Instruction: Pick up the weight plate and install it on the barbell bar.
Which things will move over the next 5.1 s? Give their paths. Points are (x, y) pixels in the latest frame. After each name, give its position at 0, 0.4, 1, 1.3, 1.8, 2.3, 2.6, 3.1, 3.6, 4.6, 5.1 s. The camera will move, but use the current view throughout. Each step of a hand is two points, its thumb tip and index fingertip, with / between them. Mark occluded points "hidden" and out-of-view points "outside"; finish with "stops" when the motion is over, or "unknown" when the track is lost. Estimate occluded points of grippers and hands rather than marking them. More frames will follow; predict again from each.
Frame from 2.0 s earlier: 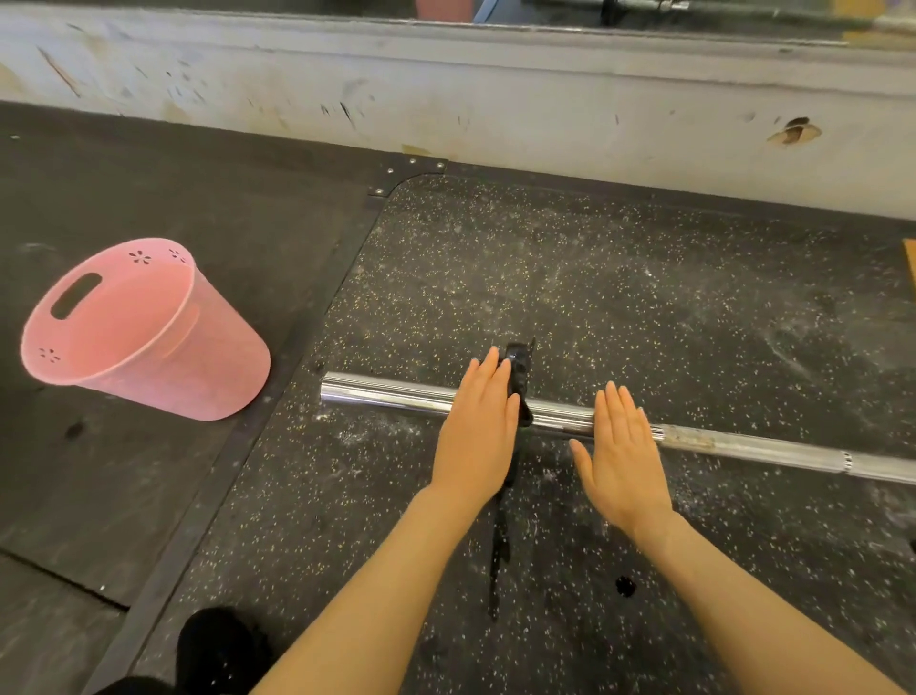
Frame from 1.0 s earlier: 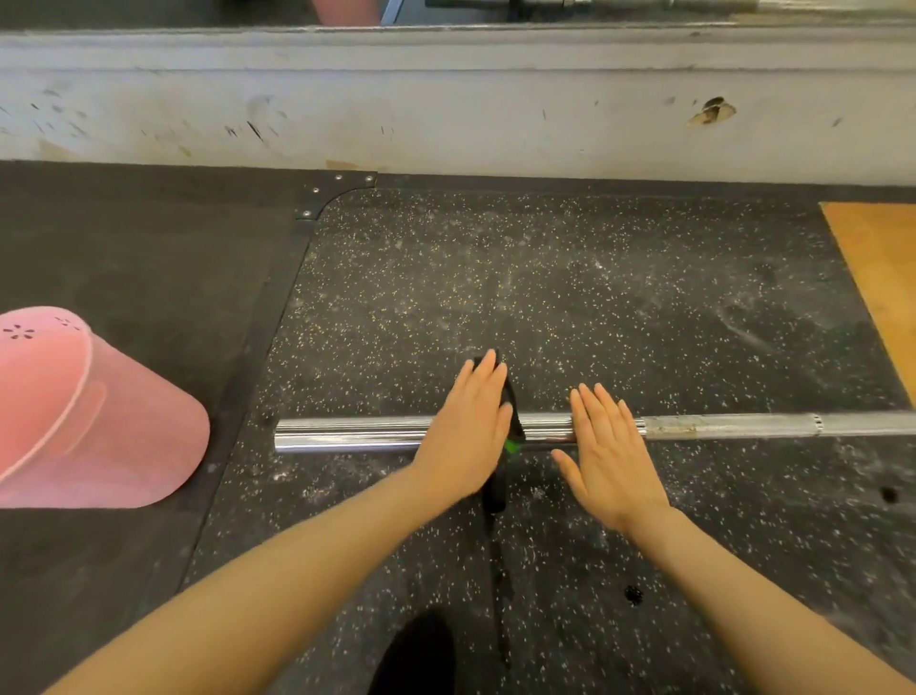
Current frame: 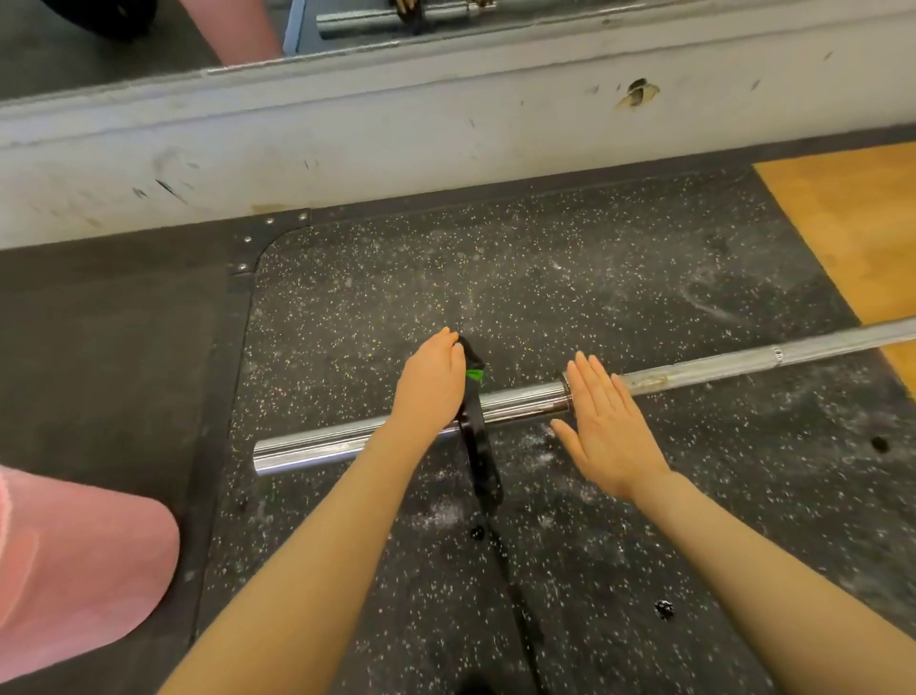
black towel with green marking: (467, 365) (485, 426) (465, 407) (476, 375) (471, 395) (466, 354) (466, 356) (456, 364) (476, 360) (510, 350) (513, 354)
chrome barbell bar: (630, 384) (630, 384) (618, 360) (618, 349) (616, 348) (613, 344) (615, 344) (631, 344) (633, 346) (616, 353) (618, 353)
black weight plate: (475, 423) (475, 423) (465, 389) (466, 374) (463, 374) (460, 358) (462, 358) (507, 358) (536, 354) (533, 364) (533, 364)
left hand: (455, 344)/(452, 331) (486, 414)/(470, 365) (482, 431)/(450, 377) (481, 368)/(457, 327) (492, 410)/(456, 358) (486, 367)/(455, 326) (486, 371)/(455, 326) (474, 371)/(443, 333) (480, 364)/(454, 310) (512, 351)/(490, 319) (516, 352)/(497, 323)
right hand: (555, 414)/(573, 361) (550, 422)/(576, 365) (533, 374)/(559, 326) (529, 360)/(556, 316) (527, 358)/(553, 313) (527, 349)/(552, 306) (527, 349)/(549, 306) (610, 342)/(604, 296) (639, 362)/(615, 314) (626, 369)/(615, 322) (629, 368)/(614, 321)

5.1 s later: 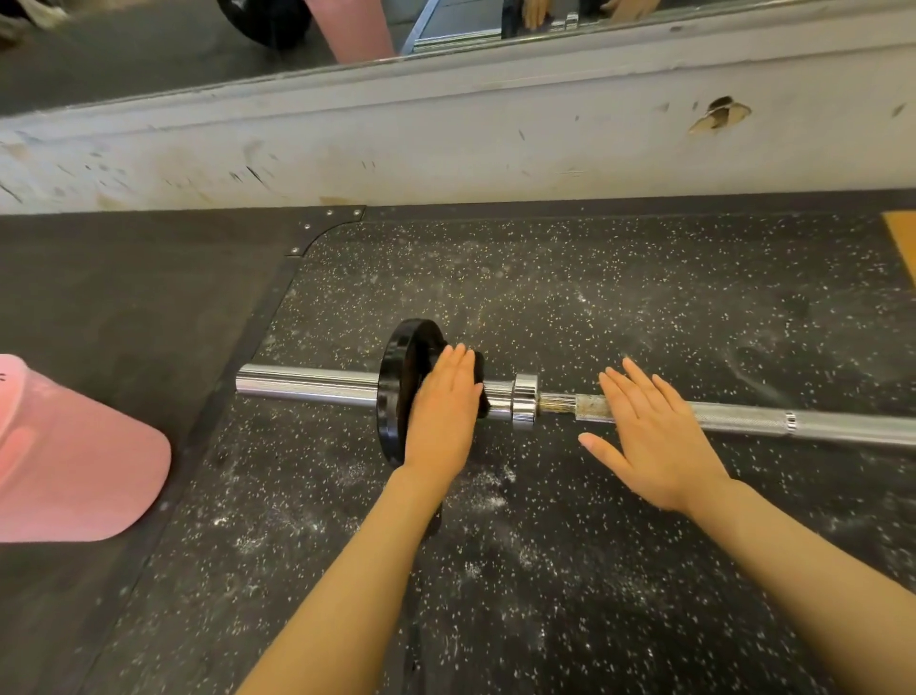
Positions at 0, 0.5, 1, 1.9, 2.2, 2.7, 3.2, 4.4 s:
black towel with green marking: (475, 381) (494, 366) (473, 381) (486, 373) (487, 377) (491, 397) (494, 411) (527, 422)
chrome barbell bar: (598, 408) (595, 408) (596, 411) (597, 411) (595, 412) (597, 415) (598, 431) (599, 436)
left hand: (477, 381)/(468, 346) (505, 384)/(500, 381) (494, 391)/(457, 366) (531, 394)/(503, 363) (525, 413)/(502, 375) (502, 402)/(482, 367) (511, 414)/(481, 389) (557, 456)/(523, 399)
right hand: (586, 428)/(602, 371) (583, 431)/(605, 373) (580, 436)/(608, 384) (582, 434)/(606, 382) (578, 438)/(607, 384) (580, 441)/(605, 385) (582, 462)/(608, 401) (582, 461)/(608, 409)

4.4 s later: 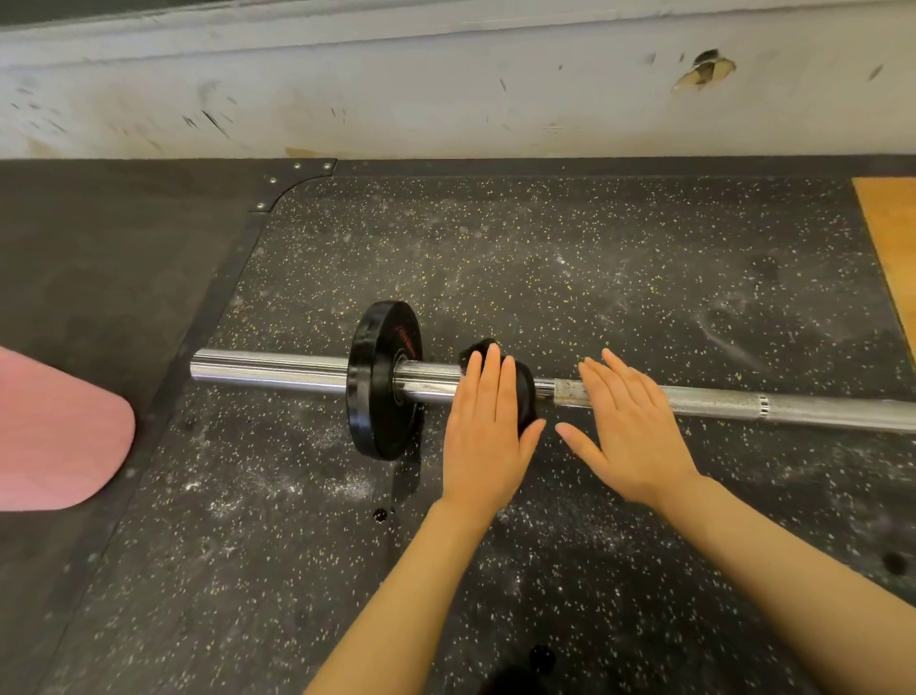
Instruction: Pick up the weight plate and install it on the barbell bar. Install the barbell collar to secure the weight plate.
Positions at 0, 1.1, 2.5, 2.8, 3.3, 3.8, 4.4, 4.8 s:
black towel with green marking: (505, 381) (466, 395) (447, 444) (430, 445) (424, 498) (430, 553) (492, 531) (438, 526)
chrome barbell bar: (575, 394) (576, 410) (581, 447) (588, 455) (579, 463) (580, 500) (582, 552) (583, 548)
black weight plate: (385, 378) (375, 397) (384, 435) (386, 449) (374, 465) (361, 507) (353, 559) (353, 552)
left hand: (535, 414)/(502, 359) (466, 372)/(433, 378) (455, 423)/(447, 414) (426, 413)/(419, 402) (409, 476)/(409, 450) (406, 550)/(418, 506) (509, 540)/(489, 500) (445, 523)/(430, 498)
right hand: (559, 418)/(585, 368) (556, 444)/(585, 390) (581, 453)/(601, 409) (591, 474)/(602, 407) (592, 461)/(606, 413) (587, 508)/(615, 448) (577, 541)/(606, 490) (577, 544)/(606, 483)

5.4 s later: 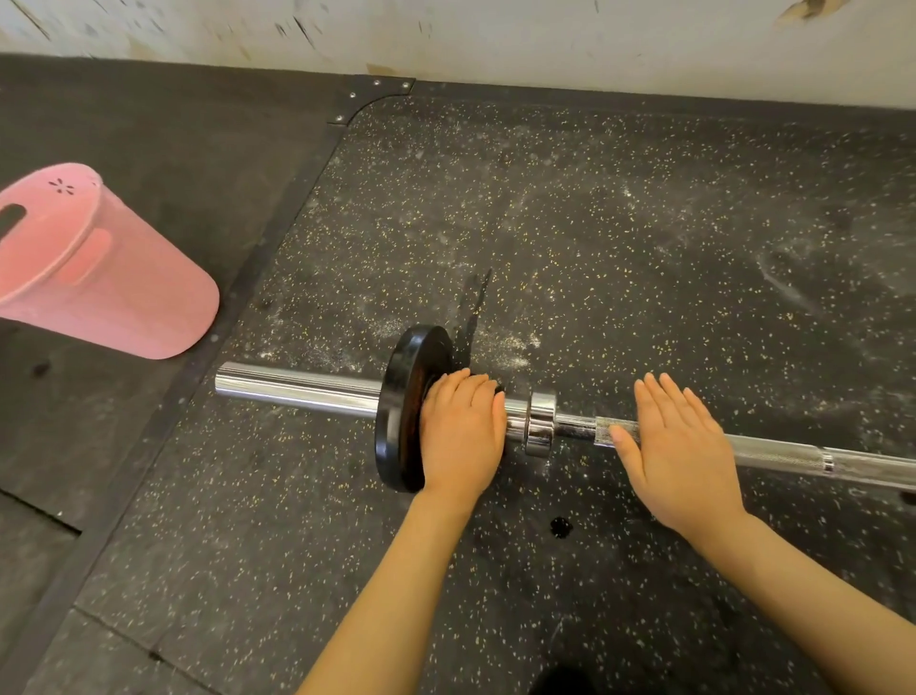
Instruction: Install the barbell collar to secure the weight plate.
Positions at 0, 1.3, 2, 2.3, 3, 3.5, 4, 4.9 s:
black towel with green marking: (484, 398) (489, 399) (478, 434) (484, 473) (485, 467) (469, 479) (485, 507) (498, 495)
chrome barbell bar: (615, 433) (619, 428) (618, 461) (617, 496) (617, 500) (616, 504) (616, 533) (616, 524)
black weight plate: (412, 407) (412, 407) (406, 436) (399, 474) (397, 476) (397, 481) (391, 510) (393, 502)
left hand: (497, 393)/(488, 391) (500, 399)/(494, 381) (476, 438)/(476, 417) (482, 462)/(482, 444) (506, 462)/(477, 455) (485, 469)/(474, 458) (472, 487)/(479, 470) (531, 484)/(508, 473)
right hand: (616, 421)/(645, 385) (617, 419)/(646, 383) (610, 460)/(648, 425) (620, 490)/(642, 449) (609, 479)/(636, 460) (609, 485)/(633, 462) (601, 537)/(621, 475) (620, 519)/(643, 466)

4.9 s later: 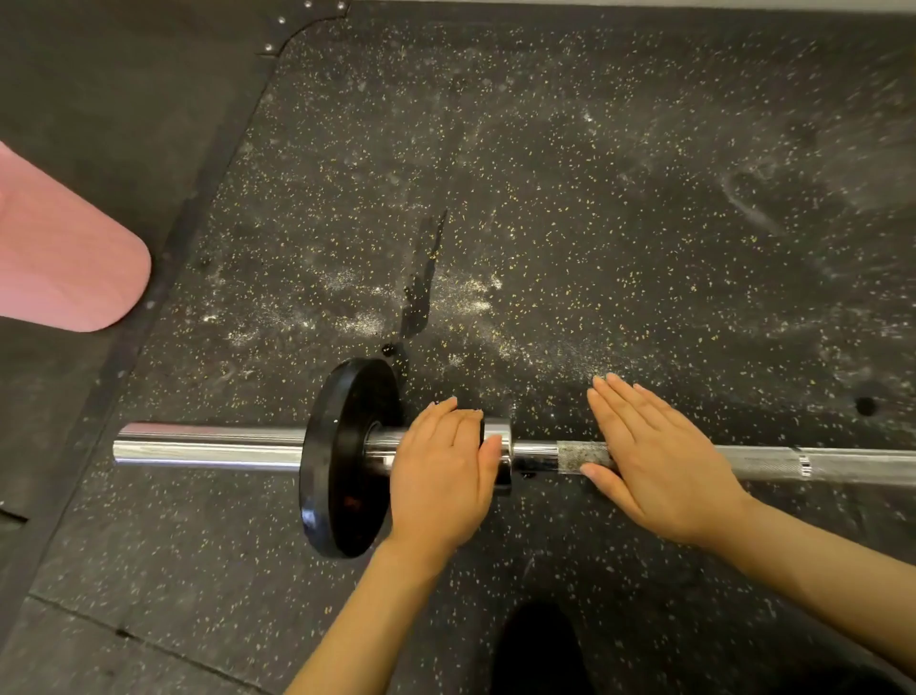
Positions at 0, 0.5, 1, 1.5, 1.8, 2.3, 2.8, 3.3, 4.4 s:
black towel with green marking: (459, 438) (462, 432) (532, 404) (610, 389) (578, 404) (555, 397) (559, 379) (557, 369) (603, 339)
chrome barbell bar: (581, 457) (582, 424) (585, 401) (600, 396) (584, 396) (572, 394) (570, 383) (571, 370) (580, 347)
black weight plate: (351, 456) (353, 419) (362, 397) (369, 393) (369, 393) (360, 392) (361, 381) (362, 367) (368, 334)
left hand: (490, 423)/(470, 417) (463, 381)/(452, 400) (541, 352)/(532, 349) (618, 382)/(609, 357) (547, 374)/(522, 358) (469, 360)/(460, 345) (463, 347)/(459, 349) (462, 330)/(460, 348) (468, 297)/(456, 328)
right hand: (584, 451)/(608, 398) (653, 435)/(682, 389) (661, 406)/(679, 360) (661, 407)/(670, 354) (586, 408)/(585, 366) (539, 415)/(563, 357) (555, 403)/(565, 363) (540, 383)/(546, 343) (602, 370)/(606, 324)

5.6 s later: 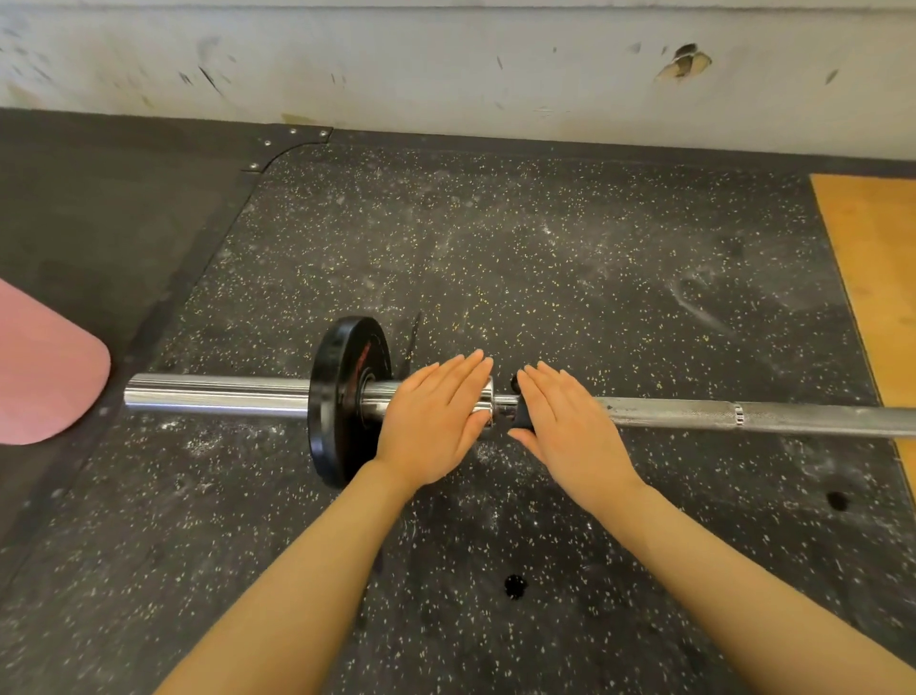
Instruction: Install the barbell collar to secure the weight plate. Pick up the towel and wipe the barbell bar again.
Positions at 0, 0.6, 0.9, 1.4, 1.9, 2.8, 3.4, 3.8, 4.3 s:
black towel with green marking: (525, 403) (510, 384) (555, 383) (505, 368) (513, 355) (535, 355) (513, 330) (543, 320) (512, 291)
chrome barbell bar: (544, 410) (544, 388) (544, 389) (545, 372) (547, 372) (547, 359) (546, 332) (544, 322) (548, 298)
black weight plate: (349, 401) (355, 374) (355, 374) (359, 356) (359, 355) (363, 339) (368, 309) (374, 295) (382, 267)
left hand: (483, 404)/(479, 363) (484, 371)/(479, 339) (481, 371)/(477, 341) (477, 346)/(475, 324) (478, 342)/(474, 325) (476, 320)/(477, 304) (476, 312)/(464, 293) (478, 293)/(466, 283) (478, 254)/(469, 265)
right hand: (518, 432)/(532, 376) (506, 414)/(519, 359) (549, 412)/(566, 356) (502, 400)/(510, 348) (535, 400)/(514, 350) (545, 390)/(545, 337) (512, 359)/(523, 304) (564, 350)/(564, 301) (512, 315)/(516, 260)

